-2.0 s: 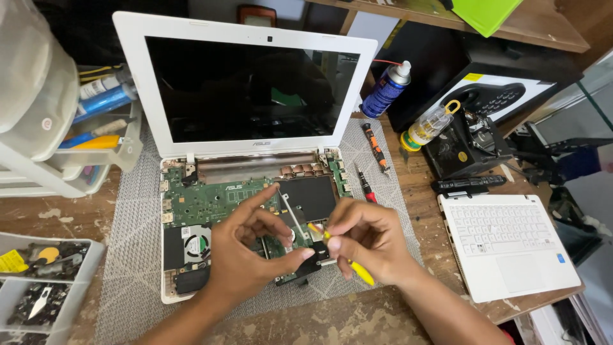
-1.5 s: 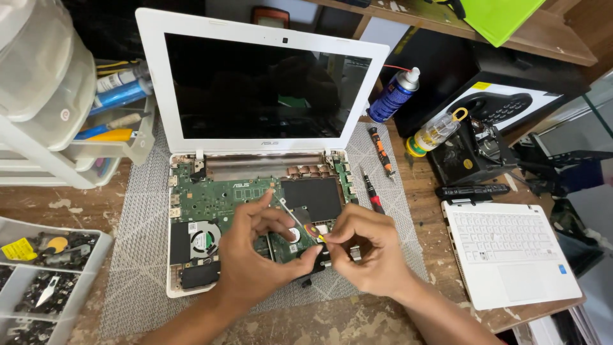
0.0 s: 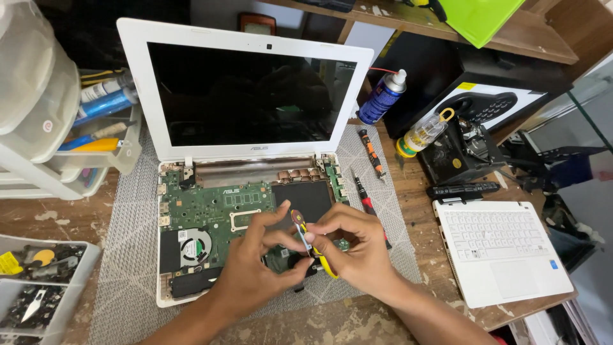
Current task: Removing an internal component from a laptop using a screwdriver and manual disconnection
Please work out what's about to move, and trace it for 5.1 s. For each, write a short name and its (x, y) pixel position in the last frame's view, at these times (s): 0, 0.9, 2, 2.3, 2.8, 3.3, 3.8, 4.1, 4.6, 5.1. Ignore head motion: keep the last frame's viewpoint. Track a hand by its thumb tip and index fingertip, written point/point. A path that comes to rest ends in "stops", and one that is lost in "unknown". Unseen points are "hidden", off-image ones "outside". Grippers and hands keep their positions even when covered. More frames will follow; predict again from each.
thin silver metal bracket: (302, 235) (308, 238) (304, 234) (303, 235) (302, 233) (290, 218) (284, 211) (282, 209) (280, 207) (292, 217)
yellow and red toothbrush: (314, 245) (325, 229) (322, 255) (319, 256) (318, 255) (321, 259) (325, 257) (329, 256) (328, 254) (322, 252)
left hand: (310, 264)/(290, 212) (314, 281)/(303, 209) (311, 269)/(294, 207) (313, 272)/(292, 208) (314, 270)/(291, 206) (307, 252)/(280, 194) (300, 242)/(270, 185) (298, 239)/(265, 182) (297, 238)/(262, 182) (304, 251)/(278, 186)
right hand: (307, 238)/(308, 235) (318, 222)/(317, 212) (311, 234)/(309, 229) (307, 233)/(306, 229) (307, 232)/(306, 228) (304, 237)/(304, 237) (304, 240)/(304, 241) (308, 240)/(305, 236) (310, 238)/(308, 236) (304, 237)/(304, 232)

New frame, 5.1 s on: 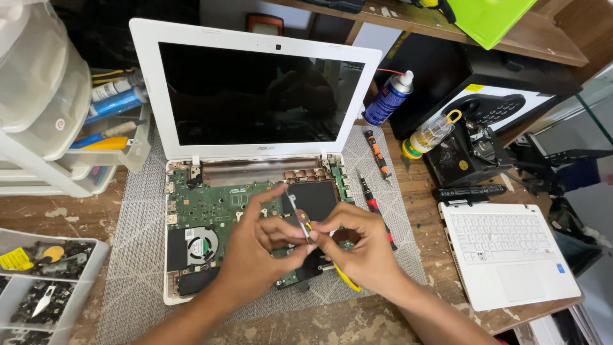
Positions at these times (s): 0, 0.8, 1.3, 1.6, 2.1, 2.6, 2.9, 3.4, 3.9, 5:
thin silver metal bracket: (299, 217) (311, 231) (310, 228) (301, 218) (313, 230) (310, 237) (304, 233) (309, 236) (308, 238) (301, 226)
yellow and red toothbrush: (329, 252) (327, 249) (331, 247) (331, 256) (328, 244) (326, 243) (323, 244) (327, 239) (329, 237) (327, 262)
left hand: (311, 251)/(285, 186) (317, 268)/(306, 206) (318, 266)/(302, 202) (314, 256)/(293, 194) (319, 267)/(304, 195) (309, 276)/(308, 205) (304, 269)/(304, 201) (308, 274)/(306, 204) (307, 274)/(308, 210) (306, 263)/(300, 200)
right hand: (311, 237)/(311, 232) (315, 230)/(316, 228) (322, 226)/(322, 221) (314, 233)/(313, 231) (323, 228)/(319, 209) (322, 227)/(322, 220) (318, 230)/(319, 222) (321, 227)/(320, 217) (322, 227)/(318, 218) (319, 254)/(314, 246)

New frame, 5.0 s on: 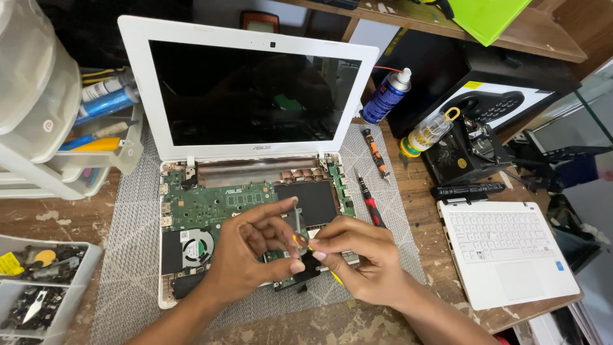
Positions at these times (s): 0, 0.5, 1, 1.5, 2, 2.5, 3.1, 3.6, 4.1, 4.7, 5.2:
thin silver metal bracket: (298, 227) (295, 223) (293, 218) (293, 220) (291, 216) (288, 213) (296, 216) (306, 228) (309, 231) (301, 222) (290, 211)
yellow and red toothbrush: (324, 264) (324, 272) (324, 271) (323, 271) (328, 257) (332, 264) (323, 254) (320, 251) (322, 251) (323, 258) (331, 255)
left hand: (303, 265)/(296, 200) (302, 262)/(290, 198) (303, 251)/(283, 192) (302, 254)/(285, 193) (305, 251)/(277, 186) (305, 248)/(266, 185) (309, 249)/(278, 186) (314, 260)/(294, 197) (314, 264)/(299, 204) (312, 255)/(288, 194) (305, 244)/(273, 184)
right hand: (316, 256)/(311, 248) (315, 262)/(314, 258) (318, 260)/(315, 255) (315, 260)/(321, 257) (312, 249)/(318, 248) (318, 243)/(316, 243) (312, 238)/(310, 234) (314, 240)/(312, 233) (316, 237)/(316, 231) (311, 238)/(308, 236) (313, 242)/(311, 242)

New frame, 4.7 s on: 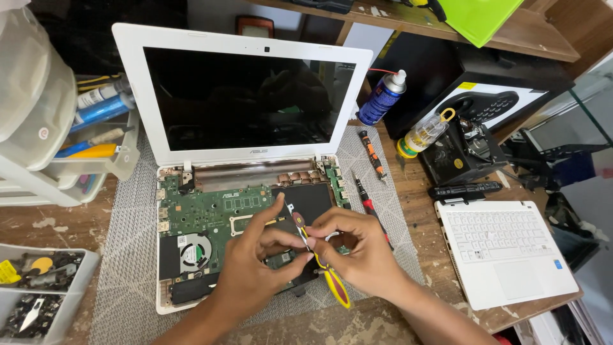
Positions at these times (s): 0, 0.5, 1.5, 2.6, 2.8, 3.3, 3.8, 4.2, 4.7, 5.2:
thin silver metal bracket: (298, 225) (286, 214) (283, 211) (299, 250) (296, 252) (288, 243) (288, 244) (290, 249) (298, 239) (297, 236)
yellow and red toothbrush: (320, 261) (328, 258) (325, 262) (325, 241) (332, 231) (331, 229) (331, 229) (326, 238) (319, 262) (320, 273)
left hand: (310, 258)/(284, 197) (302, 247)/(270, 188) (300, 246)/(266, 181) (298, 289)/(302, 205) (289, 292)/(307, 215) (270, 271)/(314, 227) (269, 272)/(316, 229) (281, 277)/(306, 237) (292, 277)/(315, 225) (299, 269)/(304, 208)
right hand: (308, 241)/(305, 239) (310, 245)/(308, 245) (315, 243)/(305, 225) (323, 240)/(318, 225) (323, 232)/(319, 222) (321, 232)/(320, 222) (320, 231)/(321, 226) (319, 241)/(320, 240) (310, 264)/(310, 257) (314, 272)/(312, 267)

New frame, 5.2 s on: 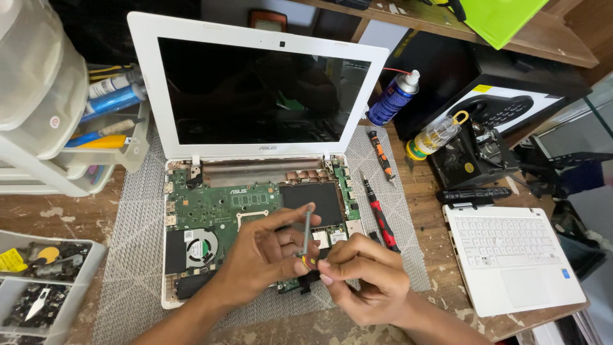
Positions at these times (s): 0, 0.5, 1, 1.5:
thin silver metal bracket: (306, 235) (308, 235) (306, 249) (301, 247)
yellow and red toothbrush: (329, 273) (331, 271) (334, 237) (336, 229)
left hand: (309, 268)/(314, 206) (311, 271)/(313, 207) (305, 281)/(319, 221) (293, 276)/(320, 223)
right hand: (324, 271)/(322, 267) (324, 267)/(325, 266) (325, 235)/(328, 236) (330, 228)/(333, 228)

